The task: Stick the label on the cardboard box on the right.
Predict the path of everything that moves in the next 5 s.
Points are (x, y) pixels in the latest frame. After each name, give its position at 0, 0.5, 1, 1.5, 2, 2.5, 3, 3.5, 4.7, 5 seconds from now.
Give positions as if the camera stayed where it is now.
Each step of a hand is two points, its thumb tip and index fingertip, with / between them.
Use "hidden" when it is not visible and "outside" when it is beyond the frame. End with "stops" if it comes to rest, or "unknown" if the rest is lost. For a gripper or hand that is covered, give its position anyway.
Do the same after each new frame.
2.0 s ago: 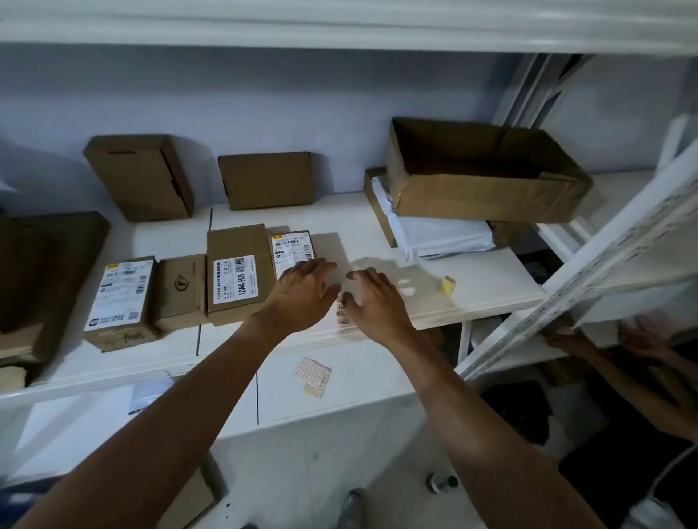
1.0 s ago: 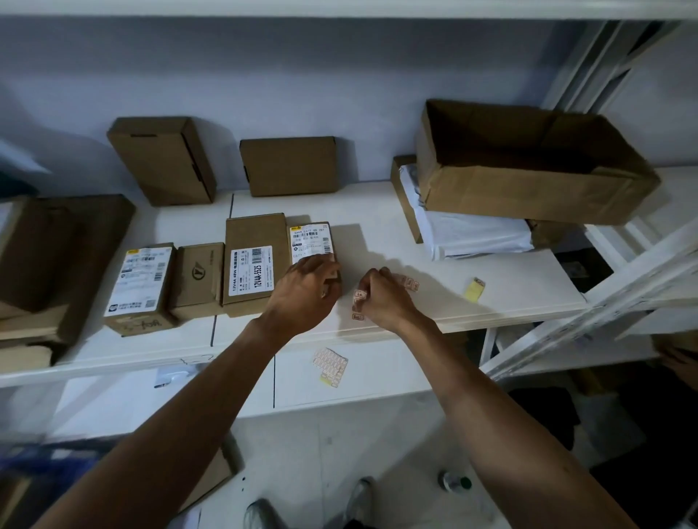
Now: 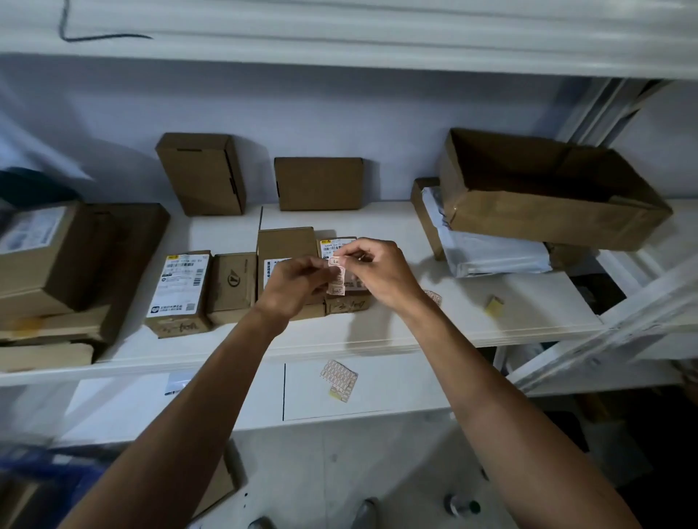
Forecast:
label strip with yellow backing: (336, 276) (324, 278) (320, 282) (329, 280) (333, 281) (345, 279) (343, 275) (338, 281) stops
small red and white label: hidden hidden hidden hidden hidden (351, 273) (352, 269) (367, 274) (364, 285) (365, 286)
left hand: (336, 271)/(333, 275) (321, 266)/(325, 266) (321, 273)/(322, 270) (326, 277)/(334, 271) (325, 268)/(335, 270) (335, 274)/(339, 279) (344, 276)/(346, 276) (338, 279)/(342, 272) (339, 278)/(344, 271) (340, 279)/(347, 270)
right hand: (340, 260)/(336, 257) (332, 262)/(331, 257) (334, 262)/(332, 264) (342, 261)/(342, 259) (346, 271)/(340, 261) (359, 268)/(361, 266) (357, 269)/(357, 270) (374, 275)/(372, 284) (365, 285)/(374, 296) (362, 285)/(377, 297)

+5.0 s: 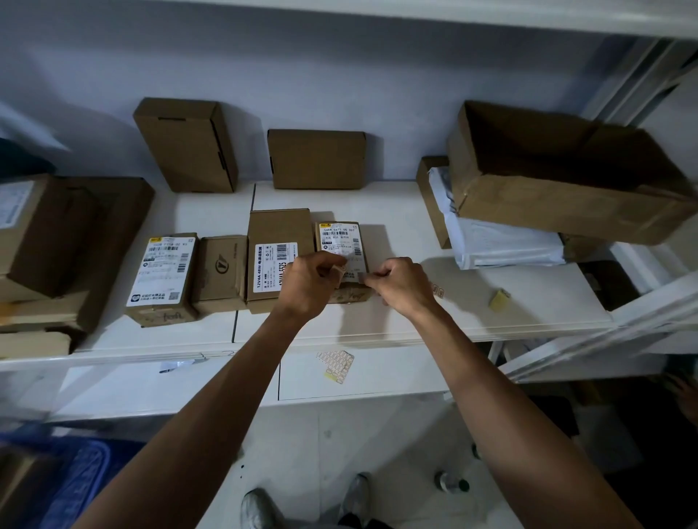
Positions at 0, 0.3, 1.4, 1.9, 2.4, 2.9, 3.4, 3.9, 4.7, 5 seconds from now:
label strip with yellow backing: (337, 273) (335, 272) (337, 265) (353, 272) (353, 273) (328, 278) (297, 285) (304, 283) (290, 279) (281, 285)
left hand: (336, 269)/(344, 259) (332, 271)/(341, 261) (336, 275)/(331, 257) (353, 279)/(352, 277) (350, 279)/(351, 274) (327, 283)/(330, 279) (298, 285)/(300, 283) (299, 285)/(296, 272) (285, 278)/(287, 278) (278, 287)/(278, 284)
right hand: (360, 276)/(376, 289) (358, 276)/(373, 287) (390, 260)/(381, 273) (368, 266)/(365, 261) (359, 270)/(359, 258) (338, 273)/(342, 263) (304, 274)/(307, 270) (325, 257)/(328, 260) (325, 278)/(328, 251) (329, 303)/(316, 275)

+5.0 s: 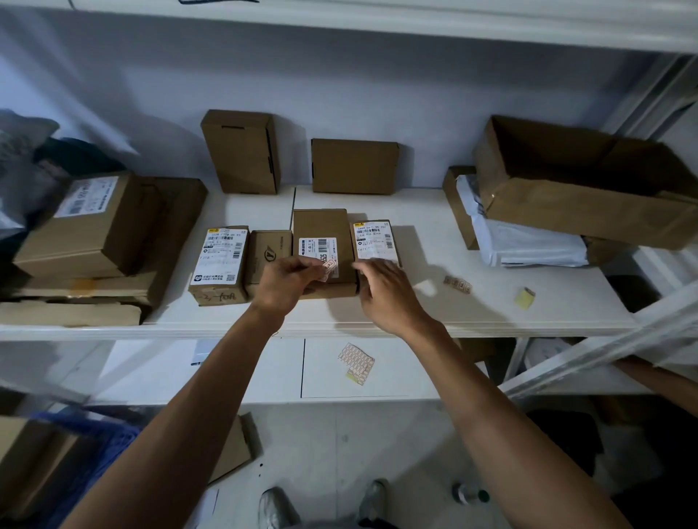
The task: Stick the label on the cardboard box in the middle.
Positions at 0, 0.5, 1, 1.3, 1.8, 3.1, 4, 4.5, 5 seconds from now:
label strip with yellow backing: (327, 269) (328, 273) (333, 269) (328, 269) (323, 275) (340, 261) (337, 265) (338, 265) (306, 259)
small cardboard box with white and yellow shipping label: (376, 253) (389, 252) (392, 244) stops
small red and white label: hidden hidden (338, 262) (333, 261) (344, 263) (352, 274) stops
left hand: (325, 272)/(325, 268) (323, 276)/(325, 271) (331, 270)/(332, 265) (323, 269)/(325, 262) (318, 276)/(323, 269) (340, 263)/(339, 265) (346, 275)/(336, 267) (346, 273)/(336, 266) (297, 258)/(301, 250)
right hand: (368, 290)/(356, 265) (374, 289)/(368, 267) (347, 262)/(345, 263) (337, 261)/(338, 264) (355, 266)/(349, 268) (358, 275)/(353, 278) (349, 274)/(355, 277) (350, 272)/(359, 275) (363, 269)/(361, 280)

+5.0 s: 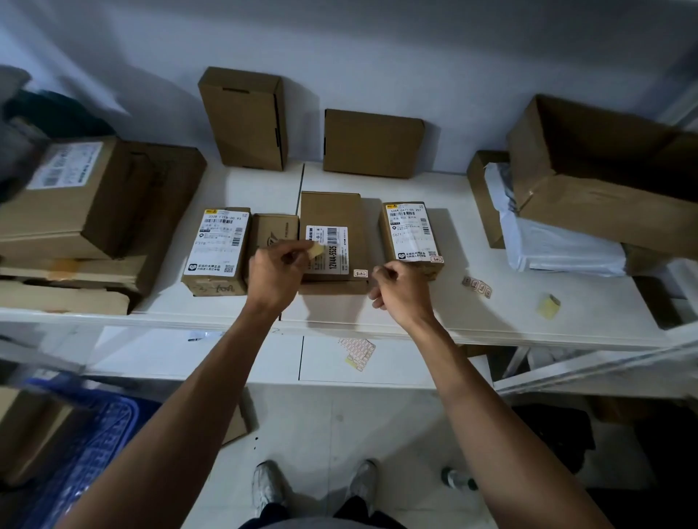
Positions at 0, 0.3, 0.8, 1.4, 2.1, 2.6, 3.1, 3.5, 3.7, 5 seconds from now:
label strip with yellow backing: (314, 252) (291, 246) (332, 259) (365, 251) (343, 251) (310, 264) (293, 262) (275, 251) (273, 243) (257, 246)
left hand: (304, 251)/(309, 242) (290, 256)/(285, 237) (326, 262)/(323, 257) (357, 257)/(355, 257) (341, 264)/(344, 264) (306, 268)/(314, 268) (287, 263)/(296, 263) (271, 256)/(279, 257) (264, 258)/(270, 258) (258, 248)/(261, 248)
right hand: (377, 267)/(373, 279) (381, 277)/(374, 283) (374, 271)/(369, 278) (367, 253)/(368, 261) (350, 260)/(352, 256) (317, 265)/(320, 257) (300, 260)/(302, 254) (280, 251)/(283, 247) (276, 253)/(277, 250) (278, 243)/(271, 237)

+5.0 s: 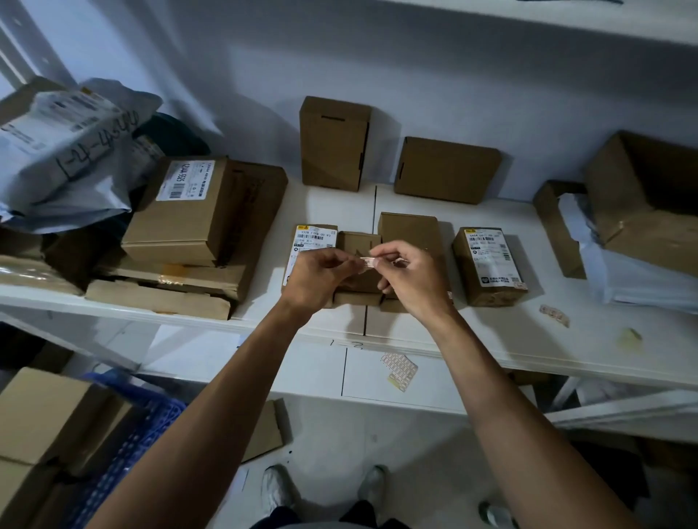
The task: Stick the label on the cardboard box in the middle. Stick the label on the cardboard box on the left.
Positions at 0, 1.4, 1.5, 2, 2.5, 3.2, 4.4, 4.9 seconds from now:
label strip with yellow backing: (358, 263) (339, 238) (339, 238) (339, 237) (340, 238) (341, 245) (364, 246) (368, 245)
small red and white label: (369, 262) (380, 272) (379, 273) (377, 279) (377, 281) (378, 282) hidden hidden
left hand: (360, 265)/(361, 265) (347, 281)/(339, 250) (352, 281)/(340, 250) (353, 281)/(340, 249) (352, 281)/(339, 249) (346, 277)/(340, 255) (357, 269)/(346, 256) (356, 256)/(359, 261)
right hand: (378, 261)/(372, 255) (389, 276)/(384, 280) (387, 277)/(383, 283) (383, 281)/(383, 286) (379, 281)/(385, 292) (385, 277)/(393, 288) (362, 255)/(361, 262) (372, 260)/(374, 263)

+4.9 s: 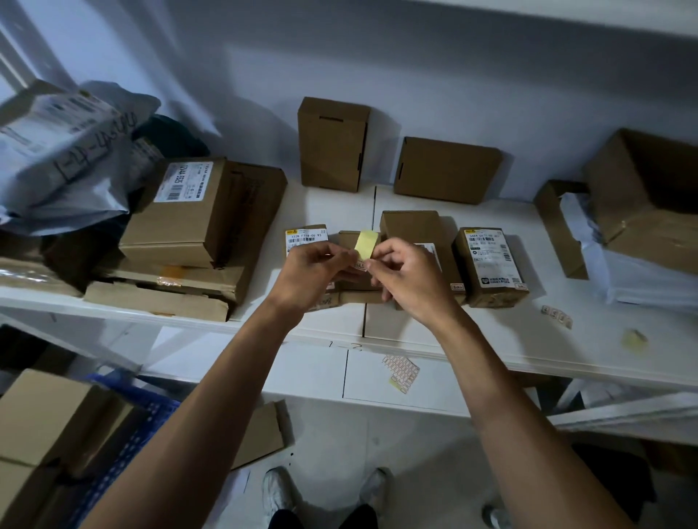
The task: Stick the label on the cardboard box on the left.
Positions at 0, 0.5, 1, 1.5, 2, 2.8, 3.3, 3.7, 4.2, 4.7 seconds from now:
label strip with yellow backing: (365, 245) (361, 241) (362, 242) (357, 247) (348, 239) (294, 243) (287, 252) (280, 259) (294, 256) (272, 271)
small red and white label: (361, 263) (361, 258) (363, 258) (361, 257) (356, 249) (340, 247) (319, 252) stops
left hand: (353, 257)/(357, 262) (354, 252)/(356, 256) (359, 250)/(359, 256) (351, 250)/(357, 254) (342, 244)/(349, 251) (291, 253)/(289, 248) (286, 259)/(288, 255) (276, 266)/(279, 259) (293, 260)/(295, 256) (273, 267)/(268, 259)
right hand: (369, 260)/(371, 264) (369, 259)/(372, 259) (371, 258)/(374, 259) (370, 260)/(373, 260) (366, 253)/(364, 255) (349, 251)/(349, 254) (326, 254)/(326, 257) stops

